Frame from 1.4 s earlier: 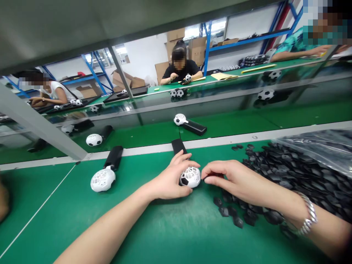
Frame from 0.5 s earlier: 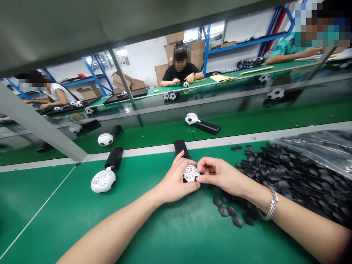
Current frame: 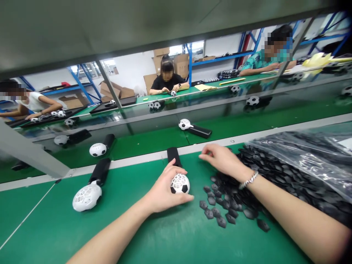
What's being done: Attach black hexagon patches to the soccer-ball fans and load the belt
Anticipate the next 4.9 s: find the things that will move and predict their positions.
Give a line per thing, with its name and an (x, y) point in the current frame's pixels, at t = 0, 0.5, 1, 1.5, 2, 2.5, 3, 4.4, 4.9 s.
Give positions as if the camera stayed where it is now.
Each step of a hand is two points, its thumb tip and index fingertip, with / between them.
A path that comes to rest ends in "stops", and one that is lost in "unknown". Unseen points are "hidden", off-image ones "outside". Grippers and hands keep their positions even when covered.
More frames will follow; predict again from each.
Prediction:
soccer-ball fan with black handle: (178, 178) (170, 175) (171, 179) (171, 179) (171, 178) (172, 177) (173, 176) (171, 133) (179, 132)
soccer-ball fan with black handle: (101, 147) (101, 147) (101, 147) (101, 147) (101, 147) (101, 147) (101, 147) (101, 147) (155, 136)
black hexagon patch: hidden (215, 158) (186, 180) (182, 180) (177, 185) (179, 184) hidden hidden hidden
left hand: (189, 198)/(188, 176) (179, 197)/(179, 169) (175, 197)/(182, 172) (175, 195)/(181, 170) (184, 194)/(182, 170) (183, 190)/(180, 170) (182, 188)/(179, 172) (172, 131)/(172, 125) (168, 144)/(164, 134)
right hand: (200, 159)/(202, 160) (215, 161)/(215, 161) (189, 177)/(188, 181) (185, 180)/(184, 184) (183, 184)/(177, 188) (181, 181)/(183, 185) (180, 181)/(184, 184) unknown

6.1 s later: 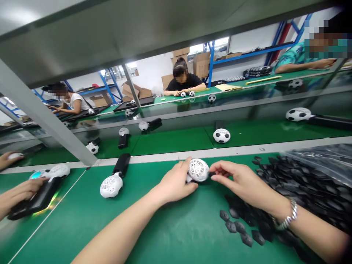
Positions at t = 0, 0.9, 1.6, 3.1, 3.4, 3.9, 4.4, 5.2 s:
black hexagon patch: (212, 175) (202, 184) (202, 183) (188, 182) (188, 183) (188, 182) hidden hidden
black hexagon patch: hidden hidden hidden (203, 183) (201, 184) (200, 185) (195, 186) (188, 185)
left hand: (196, 185)/(192, 157) (203, 189)/(196, 161) (200, 187)/(197, 162) (206, 192)/(199, 164) (203, 191)/(198, 165) (203, 191)/(200, 167) (201, 197)/(201, 168) (200, 200)/(207, 176)
right hand: (212, 174)/(209, 174) (205, 181)/(204, 186) (213, 195)/(216, 186) (206, 183)/(204, 186) (202, 182)/(205, 185) (203, 183)/(210, 185) (223, 201)/(215, 205) (211, 178)/(206, 180)

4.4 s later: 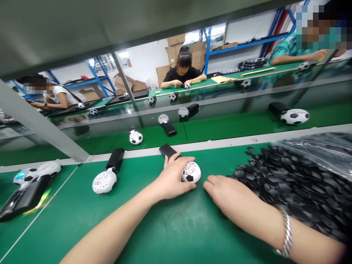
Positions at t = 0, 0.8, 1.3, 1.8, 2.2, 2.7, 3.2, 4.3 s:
soccer-ball fan with black handle: (187, 169) (189, 171) (188, 171) (188, 171) (189, 170) (188, 169) (194, 171) (188, 175)
black hexagon patch: hidden (202, 170) (202, 172) (201, 173) (204, 169) (196, 178) (196, 182) (180, 178)
left hand: (196, 188)/(196, 161) (195, 191)/(202, 168) (194, 190)/(200, 167) (195, 190)/(200, 167) (194, 191)/(200, 167) (199, 185)/(201, 167) (197, 188)/(204, 174) (187, 189)/(197, 168)
right hand: (217, 191)/(209, 196) (206, 170)/(200, 172) (203, 171)/(204, 173) (203, 172)/(205, 176) (207, 169)/(205, 172) (198, 176)/(198, 179) (197, 182)/(200, 182) (211, 176)/(205, 178)

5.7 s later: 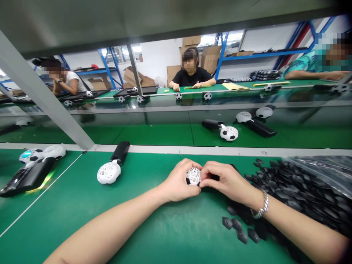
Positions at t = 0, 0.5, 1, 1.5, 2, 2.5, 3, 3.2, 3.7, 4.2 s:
soccer-ball fan with black handle: (195, 175) (176, 125) (186, 128) stops
soccer-ball fan with black handle: (250, 121) (262, 112) (246, 106) (210, 158) (222, 182) (218, 184) (219, 185) (220, 184) (234, 191) (232, 200)
black hexagon patch: hidden hidden hidden hidden (229, 183) (211, 190) (210, 189) (211, 188) (212, 192) (203, 195)
left hand: (200, 189)/(203, 171) (178, 134)/(172, 128) (203, 141)/(194, 130) (188, 165)/(187, 151) (203, 191)/(199, 163) (212, 196)/(205, 164) (213, 197)/(208, 169) (213, 195)/(207, 169) (206, 192)/(214, 171) (193, 188)/(218, 177)
right hand: (199, 182)/(205, 184) (261, 117)/(263, 113) (258, 118)/(252, 125) (232, 184)/(228, 184) (230, 182)/(229, 186) (218, 189)/(212, 192) (215, 188)/(214, 190) (216, 189)/(216, 191) (228, 199)/(228, 196) (231, 204)/(229, 209)

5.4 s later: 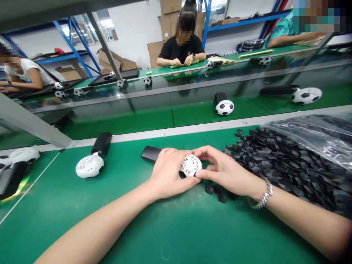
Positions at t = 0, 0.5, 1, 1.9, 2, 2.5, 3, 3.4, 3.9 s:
black hexagon patch: (196, 175) (188, 173) (181, 175) (178, 176) (178, 176) (179, 177) hidden hidden hidden
black hexagon patch: hidden (208, 191) (204, 177) (191, 178) (192, 177) (193, 177) (177, 171) (175, 172) hidden
left hand: (200, 178)/(196, 155) (189, 177)/(193, 152) (182, 183)/(197, 159) (197, 186)/(198, 168) (196, 184)/(198, 168) (194, 184)/(200, 168) (184, 180)/(189, 159) (183, 183)/(194, 159) (191, 179)/(195, 163)
right hand: (196, 172)/(195, 159) (213, 192)/(210, 194) (206, 178)/(204, 181) (200, 178)/(191, 182) (198, 176)/(194, 178) (200, 171)/(206, 171) (215, 164)/(209, 166) (207, 172)/(194, 174) (194, 170)/(192, 170)

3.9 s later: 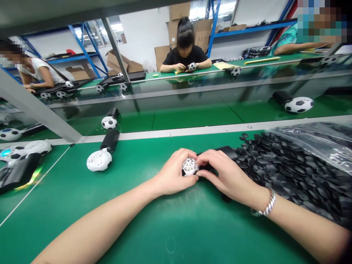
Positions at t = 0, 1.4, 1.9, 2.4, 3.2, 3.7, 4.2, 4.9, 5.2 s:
soccer-ball fan with black handle: (193, 165) (220, 97) stops
soccer-ball fan with black handle: (102, 155) (179, 160) (197, 159) (198, 161) (200, 166) (192, 159) (194, 160) stops
black hexagon patch: hidden (210, 168) (208, 168) (201, 172) (203, 177) (186, 167) (188, 167) (187, 167) hidden
black hexagon patch: hidden hidden hidden hidden hidden (211, 167) (208, 172) (201, 169) (200, 173)
left hand: (196, 177)/(200, 162) (168, 172)/(170, 158) (195, 173)/(194, 146) (200, 176)/(198, 150) (199, 178)/(199, 151) (177, 162)/(202, 151) (182, 166)/(202, 150) (205, 176)/(201, 151) (206, 182)/(203, 153)
right hand: (199, 169)/(197, 168) (215, 168)/(211, 169) (216, 170)/(208, 170) (206, 170)/(209, 168) (209, 165)/(208, 158) (212, 167)/(209, 169) (211, 173)/(206, 174) (203, 167)/(207, 171) (210, 176)/(214, 174)

